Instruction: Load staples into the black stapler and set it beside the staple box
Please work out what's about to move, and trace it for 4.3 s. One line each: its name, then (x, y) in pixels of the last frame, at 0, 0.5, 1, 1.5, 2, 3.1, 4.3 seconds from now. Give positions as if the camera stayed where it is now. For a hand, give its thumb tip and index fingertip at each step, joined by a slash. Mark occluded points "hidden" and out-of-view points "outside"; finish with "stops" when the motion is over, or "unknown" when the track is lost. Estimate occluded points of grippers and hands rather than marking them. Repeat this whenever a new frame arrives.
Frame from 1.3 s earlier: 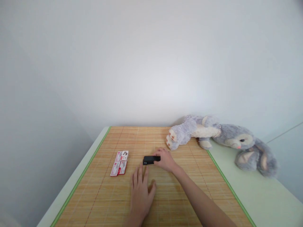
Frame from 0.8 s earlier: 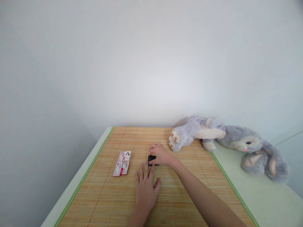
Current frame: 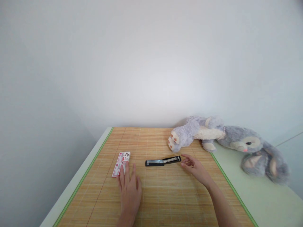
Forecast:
red and white staple box with gray picture: (124, 166) (158, 184) (164, 184) (165, 182) (164, 182) stops
left hand: (138, 177)/(137, 164) (153, 190)/(156, 174) (158, 191)/(158, 180) (156, 188)/(155, 179) (156, 189)/(155, 180) (156, 189)/(154, 181) (150, 168)/(148, 158)
right hand: (182, 164)/(181, 157) (172, 179)/(168, 184) (171, 191)/(168, 179) (173, 189)/(169, 178) (168, 183)/(165, 177) (165, 178)/(164, 179) (164, 184)/(162, 182)

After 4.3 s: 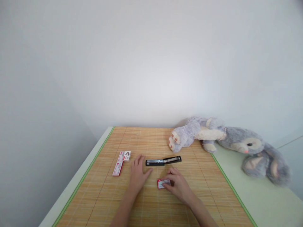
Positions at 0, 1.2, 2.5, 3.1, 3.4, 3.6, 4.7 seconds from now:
black stapler: (164, 161) (164, 173) (159, 172) (163, 168) (167, 164) (169, 167) (164, 173)
left hand: (150, 168)/(148, 158) (156, 179)/(155, 170) (156, 179)/(156, 172) (149, 191)/(158, 179) (160, 198)/(177, 187) (155, 192)/(164, 177) (132, 170)/(128, 161)
right hand: (164, 184)/(162, 182) (165, 175)/(164, 173) (163, 174)/(163, 172) (163, 172)/(165, 168) (166, 166)/(169, 166) (168, 166)/(171, 169) (175, 172)/(173, 174)

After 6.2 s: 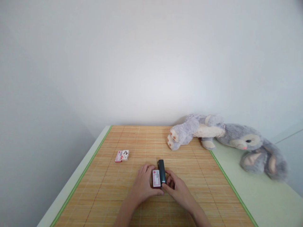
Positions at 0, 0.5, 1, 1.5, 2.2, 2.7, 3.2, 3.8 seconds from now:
black stapler: (162, 172) (162, 172) (162, 172) (162, 172) (162, 173) (162, 173) (176, 172) (203, 171)
white staple box with red border: (119, 156) (119, 157) (155, 178) (156, 178) (156, 178) (157, 178) (172, 177) (198, 176)
small white box with black picture: (125, 155) (125, 155) (125, 155) (125, 155) (156, 164) (155, 164) (168, 164) (192, 162)
left hand: (159, 188)/(155, 171) (119, 163)/(120, 153) (152, 189)/(157, 172) (145, 170)/(144, 159) (156, 162)/(156, 162) (152, 166)/(151, 159) (169, 169)/(165, 160) (189, 168)/(187, 158)
right hand: (163, 184)/(163, 173) (164, 182)/(164, 169) (163, 186)/(163, 170) (162, 191)/(165, 168) (160, 190)/(161, 167) (160, 189)/(161, 165) (176, 187)/(172, 171) (205, 187)/(200, 174)

